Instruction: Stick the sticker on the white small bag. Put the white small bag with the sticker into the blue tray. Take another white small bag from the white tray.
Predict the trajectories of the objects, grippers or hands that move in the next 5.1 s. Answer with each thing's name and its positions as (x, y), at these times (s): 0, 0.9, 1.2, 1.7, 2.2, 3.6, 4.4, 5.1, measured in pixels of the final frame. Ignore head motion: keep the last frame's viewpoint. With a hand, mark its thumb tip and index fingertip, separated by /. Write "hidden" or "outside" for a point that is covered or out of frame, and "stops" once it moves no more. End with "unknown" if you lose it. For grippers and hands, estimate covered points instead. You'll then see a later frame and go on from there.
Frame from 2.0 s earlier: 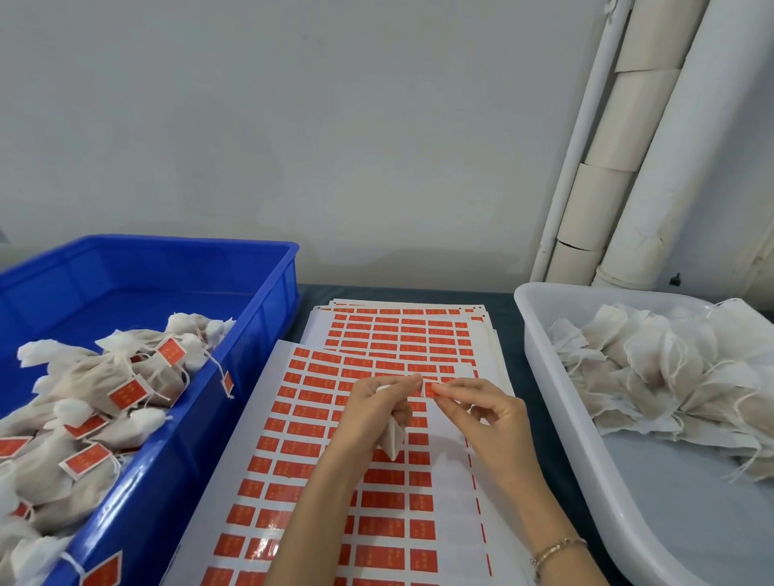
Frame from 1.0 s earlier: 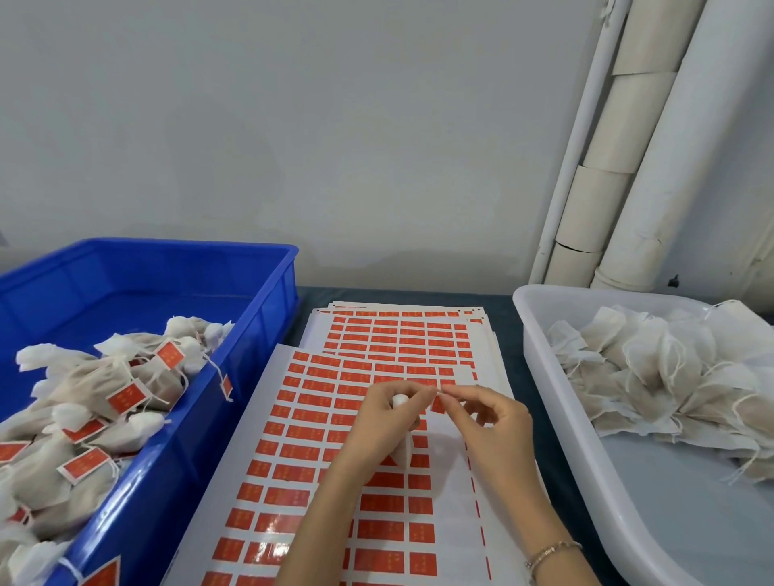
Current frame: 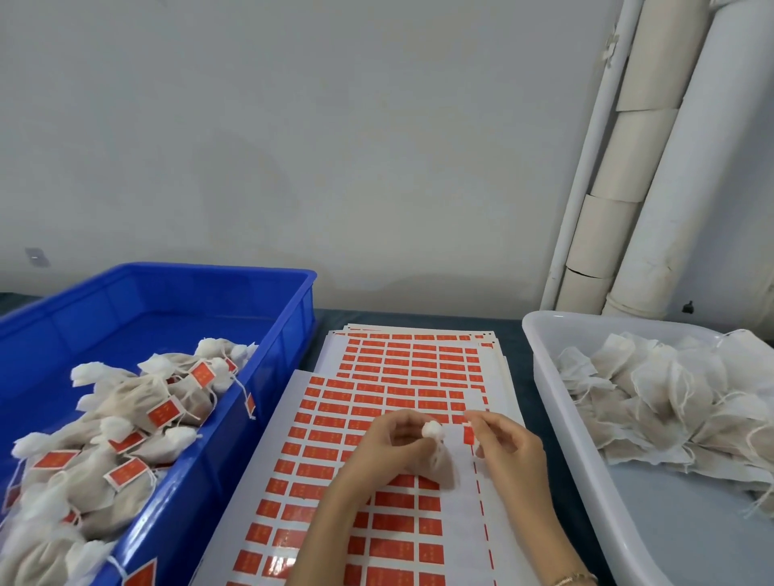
small white tea bag: (437, 454) (334, 363) (204, 320) hidden hidden hidden hidden hidden
small white tea bag: hidden hidden hidden hidden hidden (584, 413) (398, 487) (396, 494)
left hand: (438, 436)/(438, 420) (342, 359)/(340, 343) (174, 322)/(205, 298) (283, 327)/(302, 311) (655, 452)/(663, 450) (590, 370)/(559, 320) (420, 442)/(420, 442) (418, 443)/(419, 452)
right hand: (467, 419)/(469, 413) (326, 370)/(331, 360) (219, 324)/(208, 306) (281, 408)/(263, 407) (689, 485)/(675, 480) (573, 378)/(568, 384) (423, 455)/(421, 445) (420, 460)/(418, 454)

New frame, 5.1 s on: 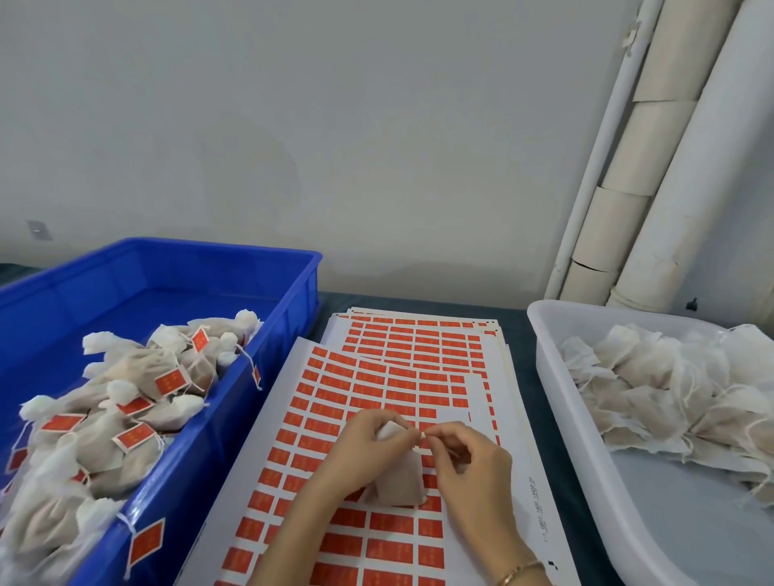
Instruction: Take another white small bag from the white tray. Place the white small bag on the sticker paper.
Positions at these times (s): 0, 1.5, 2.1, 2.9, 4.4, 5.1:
small white tea bag: (397, 471) (397, 415) (430, 430) (415, 431) (414, 434) (421, 438)
left hand: (421, 423)/(421, 432) (407, 399)/(422, 395) (430, 430)/(448, 417) (417, 402)/(431, 416) (419, 406)/(430, 424) (425, 415)/(428, 417)
right hand: (422, 440)/(421, 434) (445, 439)/(446, 436) (422, 436)/(421, 434) (425, 424)/(427, 415) (425, 432)/(427, 422) (427, 441)/(433, 416)

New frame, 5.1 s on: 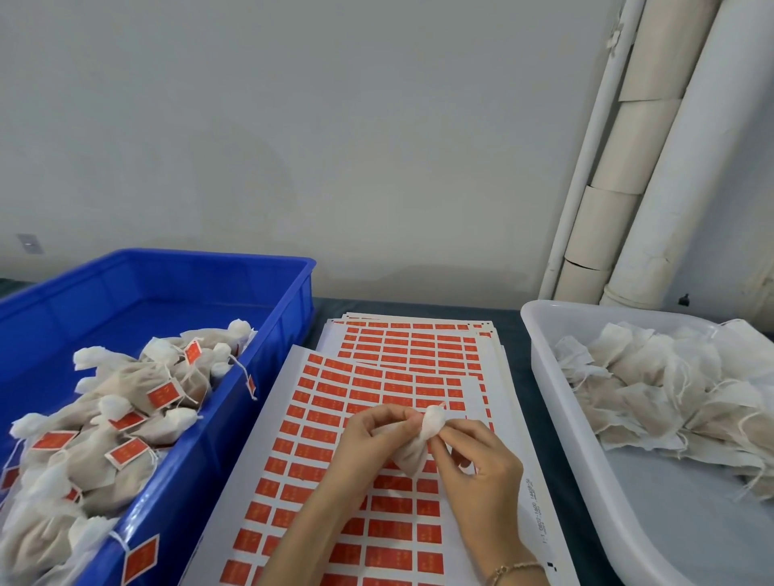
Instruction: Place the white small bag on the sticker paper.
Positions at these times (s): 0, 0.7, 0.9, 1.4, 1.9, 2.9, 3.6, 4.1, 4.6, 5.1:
small white tea bag: (417, 443) (413, 452) (412, 453) (416, 455) (411, 452) (406, 459) (400, 461) (399, 460) hidden hidden
sheet of red stickers: (351, 482) (351, 482) (351, 482) (351, 482) (351, 482) (351, 482) (351, 482) (348, 478) (355, 473) (358, 464)
left hand: (421, 420)/(425, 421) (419, 420)/(422, 419) (422, 422)/(424, 423) (424, 427)/(431, 434) (417, 419)/(423, 425) (431, 406)/(437, 414) (412, 411)/(418, 429) (404, 410)/(415, 409) (439, 383)/(443, 369) (468, 405)/(459, 380)
right hand: (423, 446)/(429, 420) (419, 453)/(424, 428) (419, 452)/(424, 428) (422, 455)/(431, 432) (425, 439)/(435, 431) (447, 431)/(457, 418) (458, 420)/(469, 402) (463, 403)/(481, 386) (471, 413)/(464, 405) (478, 394)/(467, 406)

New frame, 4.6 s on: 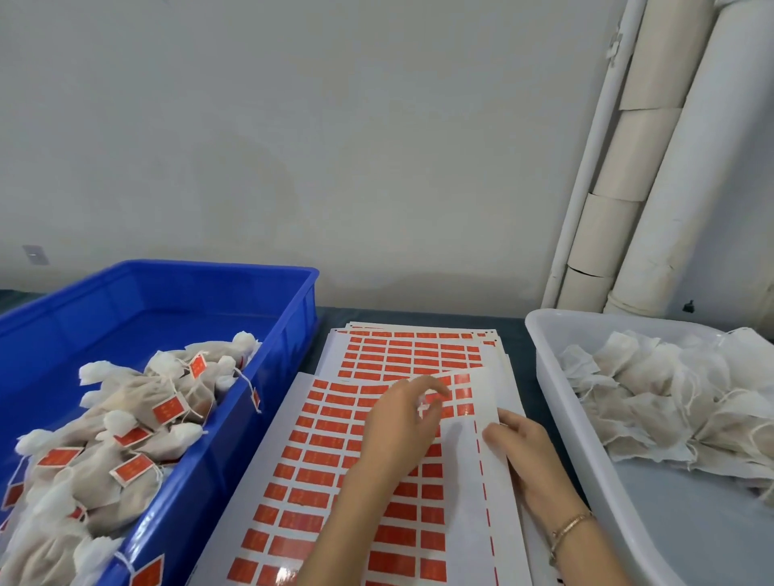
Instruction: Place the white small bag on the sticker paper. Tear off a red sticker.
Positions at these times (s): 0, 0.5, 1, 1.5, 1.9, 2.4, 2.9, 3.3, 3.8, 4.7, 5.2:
small white tea bag: hidden hidden hidden hidden hidden (418, 410) (391, 414) (423, 436) (419, 440) (435, 447) (430, 440)
red sticker: hidden hidden (463, 411) (462, 409) (462, 410) (452, 402) (417, 386) (463, 411) (454, 427) (480, 409) (467, 417)
left hand: (444, 394)/(448, 380) (473, 417)/(464, 391) (466, 413)/(462, 398) (471, 415)/(463, 398) (463, 411)/(463, 401) (450, 394)/(451, 393) (414, 375)/(408, 371) (458, 402)/(459, 397) (439, 374)/(456, 390) (476, 422)/(473, 421) (470, 416)/(466, 414)
right hand: (477, 424)/(469, 416) (484, 406)/(473, 417) (480, 405)/(473, 416) (482, 404)/(470, 407) (479, 405)/(467, 413) (483, 406)/(470, 415) (480, 411)/(496, 393) (459, 410)/(469, 388) (450, 413)/(440, 423) (478, 401)/(475, 406) (462, 409)/(462, 408)

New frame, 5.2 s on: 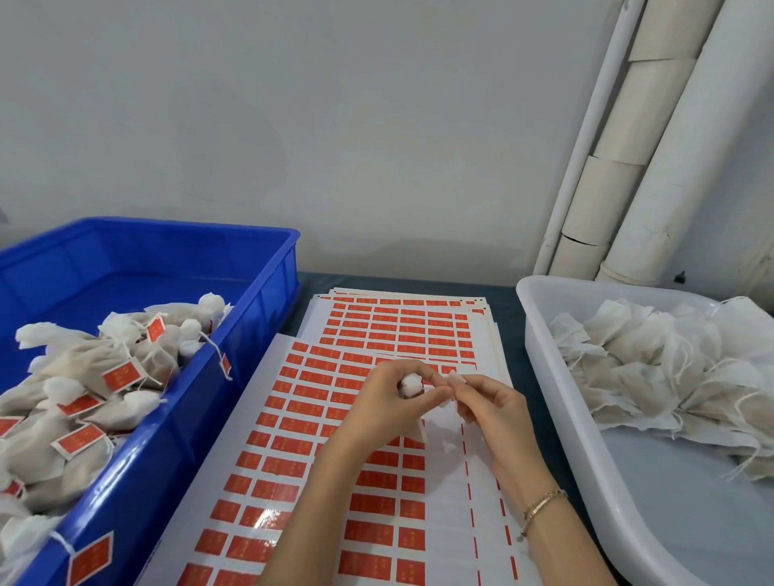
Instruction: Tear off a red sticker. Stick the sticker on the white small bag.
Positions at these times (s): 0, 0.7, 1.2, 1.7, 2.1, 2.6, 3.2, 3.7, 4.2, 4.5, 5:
small white tea bag: (412, 408) (406, 410) (395, 400) (398, 405) (402, 410) (399, 419) (393, 414) (403, 418) (410, 420) (413, 409) (428, 403)
red sticker: (452, 385) (447, 391) (431, 376) (441, 376) (443, 377) (440, 385) (435, 381) (440, 385) (445, 388) (456, 390) hidden
left hand: (455, 385)/(452, 382) (443, 379)/(441, 384) (428, 364)/(425, 371) (434, 365)/(429, 374) (438, 370)/(434, 378) (434, 371)/(435, 383) (427, 366)/(426, 380) (436, 371)/(438, 380) (446, 383)/(442, 390) (419, 380)/(420, 359) (434, 389)/(433, 384)
right hand: (447, 377)/(448, 376) (445, 381)/(445, 377) (451, 376)/(450, 373) (447, 382)/(445, 377) (446, 381)/(453, 364) (449, 382)/(450, 372) (439, 394)/(443, 370) (445, 381)/(446, 368) (444, 383)/(444, 378) (453, 385)/(454, 374) (424, 389)/(429, 388)

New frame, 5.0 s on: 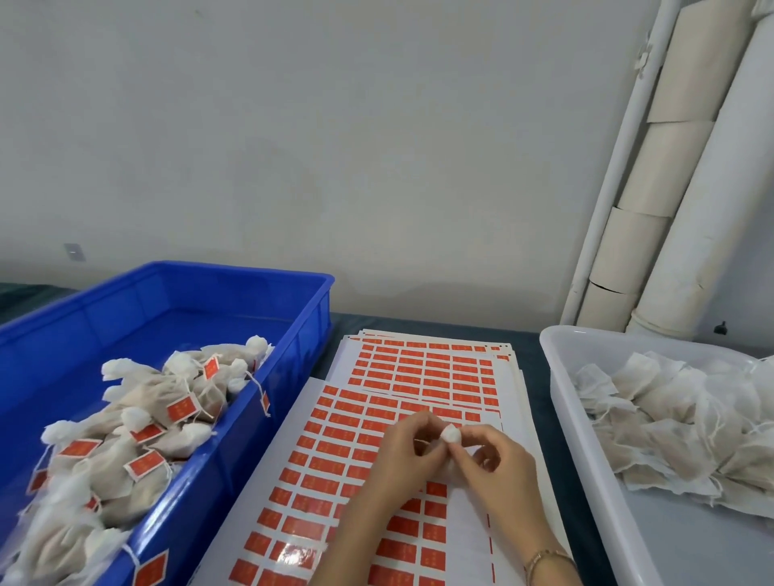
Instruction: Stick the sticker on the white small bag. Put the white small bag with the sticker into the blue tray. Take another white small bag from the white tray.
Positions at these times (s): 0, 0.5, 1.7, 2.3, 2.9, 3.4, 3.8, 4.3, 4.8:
small white tea bag: (450, 449) (421, 430) hidden hidden hidden hidden hidden hidden hidden
small white tea bag: hidden hidden hidden hidden hidden hidden (709, 425) (547, 464) (423, 485)
left hand: (456, 436)/(456, 431) (428, 426)/(421, 418) (347, 347)/(356, 337) (642, 450)/(658, 466) (671, 494)/(695, 469) (701, 487)/(699, 452) (687, 439)/(697, 454) (528, 462)/(498, 471) (433, 449)/(442, 452)
right hand: (447, 436)/(452, 434) (417, 428)/(423, 419) (333, 416)/(320, 414) (714, 486)/(700, 485) (719, 466)/(710, 466) (695, 430)/(686, 427) (698, 415)/(699, 411) (556, 424)/(561, 441) (431, 454)/(422, 437)

